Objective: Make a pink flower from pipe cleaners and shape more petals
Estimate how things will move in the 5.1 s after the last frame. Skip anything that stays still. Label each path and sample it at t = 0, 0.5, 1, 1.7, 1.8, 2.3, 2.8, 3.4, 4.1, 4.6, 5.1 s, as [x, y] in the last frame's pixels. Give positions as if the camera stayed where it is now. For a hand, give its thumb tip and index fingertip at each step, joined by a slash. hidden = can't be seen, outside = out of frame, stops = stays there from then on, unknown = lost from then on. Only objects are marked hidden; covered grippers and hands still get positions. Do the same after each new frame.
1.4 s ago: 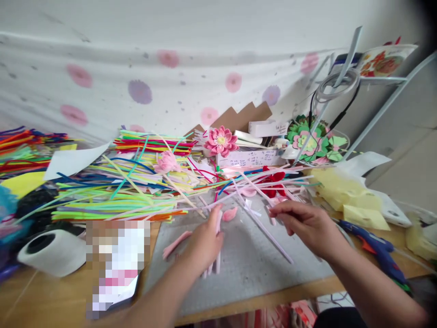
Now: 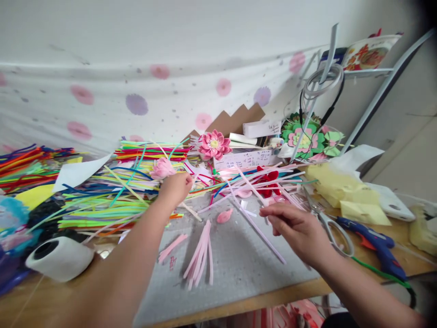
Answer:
bunch of long pink pipe cleaners: [191, 185] [219, 211] [202, 208] [204, 198] [202, 201] [194, 213] stops
left hand: [191, 186]/[193, 185] [218, 198]/[221, 206] [197, 189]/[200, 200] [198, 191]/[206, 190] [197, 191]/[204, 189] [186, 187]/[186, 200] [189, 188]/[188, 197] stops
right hand: [271, 217]/[261, 214] [230, 217]/[221, 214] [257, 169]/[256, 171] [223, 198]/[226, 202] [216, 216]/[218, 220] [237, 175]/[238, 170] [244, 164]/[245, 160] [241, 181]/[241, 178] [244, 179]/[242, 175] [243, 181]/[242, 177] [249, 167]/[249, 164]

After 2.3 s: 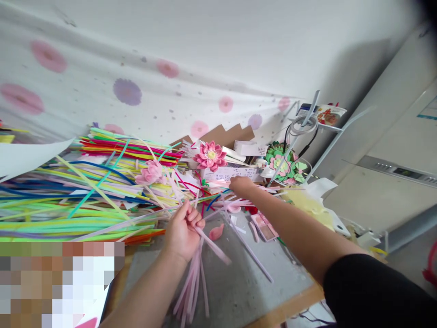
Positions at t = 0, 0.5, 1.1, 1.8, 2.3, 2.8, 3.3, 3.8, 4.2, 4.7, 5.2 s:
bunch of long pink pipe cleaners: [198, 230] [197, 232] [196, 231] [196, 231] [195, 231] [196, 231] [196, 230] [193, 223] [192, 216] [197, 228] [196, 223]
left hand: [190, 198]/[189, 213] [191, 200]/[191, 210] [190, 201]/[192, 209] [189, 201]/[192, 209] [190, 202]/[192, 209] [190, 202]/[191, 209] [190, 202]/[193, 210] [192, 202]/[196, 201] stops
right hand: [231, 189]/[231, 185] [241, 180]/[240, 176] [234, 196]/[233, 193] [236, 194]/[234, 190] [236, 196]/[234, 192] [242, 183]/[242, 179] [239, 193]/[238, 189] [246, 157]/[243, 158] [209, 192]/[213, 189] [218, 206]/[216, 203] [228, 185]/[228, 182]

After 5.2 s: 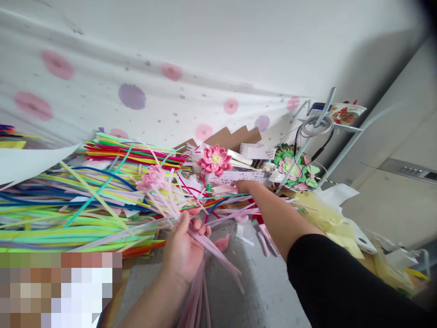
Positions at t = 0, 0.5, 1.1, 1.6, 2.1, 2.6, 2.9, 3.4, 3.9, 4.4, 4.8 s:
bunch of long pink pipe cleaners: [199, 237] [198, 237] [199, 234] [198, 230] [201, 235] [201, 233] [207, 237] [183, 281] outside outside outside
left hand: [190, 211]/[197, 212] [191, 212]/[197, 213] [194, 213]/[201, 209] [192, 211]/[197, 206] [202, 215]/[210, 208] [199, 214]/[206, 208] [211, 222]/[220, 219] [193, 234]/[205, 239] [300, 320]/outside outside outside
right hand: [234, 191]/[234, 187] [241, 190]/[240, 187] [243, 160]/[246, 165] [194, 210]/[202, 221] [192, 236]/[203, 244] [203, 223]/[208, 236] [213, 237]/[216, 246] [269, 240]/[272, 261] [287, 293]/[271, 301] outside outside

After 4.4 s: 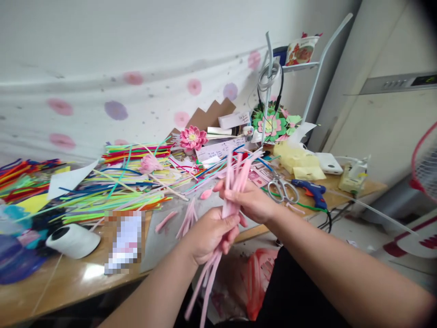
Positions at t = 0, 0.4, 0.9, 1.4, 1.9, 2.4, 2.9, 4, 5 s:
bunch of long pink pipe cleaners: [223, 228] [245, 250] [236, 268] [212, 270] [214, 259] [216, 262] [212, 270] [218, 272] [217, 276]
left hand: [241, 216]/[244, 227] [254, 259]/[255, 270] [227, 260]/[231, 242] [232, 225]/[236, 225] [228, 221]/[230, 220] [229, 227]/[231, 226] [222, 228]/[224, 232] [228, 232]/[228, 236] [223, 231]/[226, 236]
right hand: [224, 195]/[220, 198] [246, 208]/[247, 216] [227, 234]/[229, 243] [212, 254]/[214, 243] [223, 216]/[226, 215] [226, 211]/[229, 213] [224, 216]/[228, 219] [223, 229]/[226, 232] [223, 234]/[227, 235]

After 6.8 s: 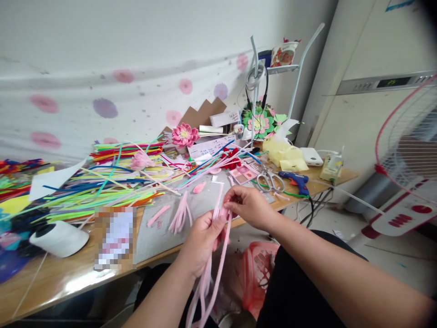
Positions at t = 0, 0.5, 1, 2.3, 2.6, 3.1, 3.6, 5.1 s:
left hand: [227, 214]/[229, 226] [225, 222]/[222, 233] [221, 213]/[220, 228] [218, 212]/[225, 221] [221, 213]/[226, 224] [220, 212]/[224, 225] [218, 210]/[223, 225] [217, 210]/[218, 232]
right hand: [224, 207]/[226, 206] [221, 209]/[217, 195] [218, 211]/[220, 204] [221, 202]/[225, 208] [221, 198]/[225, 205] [222, 201]/[216, 195] [219, 205]/[211, 197] [219, 206]/[216, 209]

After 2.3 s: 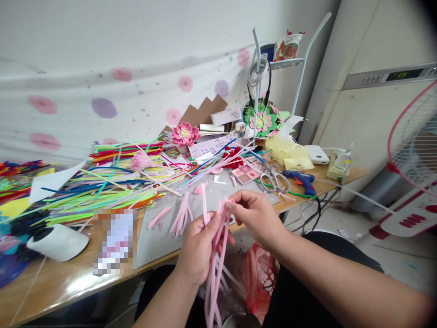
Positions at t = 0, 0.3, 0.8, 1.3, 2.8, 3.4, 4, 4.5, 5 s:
bunch of long pink pipe cleaners: [216, 260] [213, 262] [210, 260] [205, 265] [206, 266] [221, 261] [218, 273] [220, 259] [216, 258]
left hand: [222, 214]/[228, 224] [224, 216]/[230, 228] [223, 215]/[227, 229] [222, 213]/[227, 229] [221, 213]/[221, 237] [207, 205]/[217, 196] [223, 228]/[206, 192] [221, 222]/[228, 216] [224, 226]/[235, 233]
right hand: [225, 205]/[229, 210] [224, 200]/[229, 207] [225, 204]/[218, 196] [222, 208]/[214, 199] [222, 209]/[219, 212] [220, 208]/[225, 217] [212, 220]/[215, 226] [222, 203]/[227, 209] [228, 196]/[230, 202]

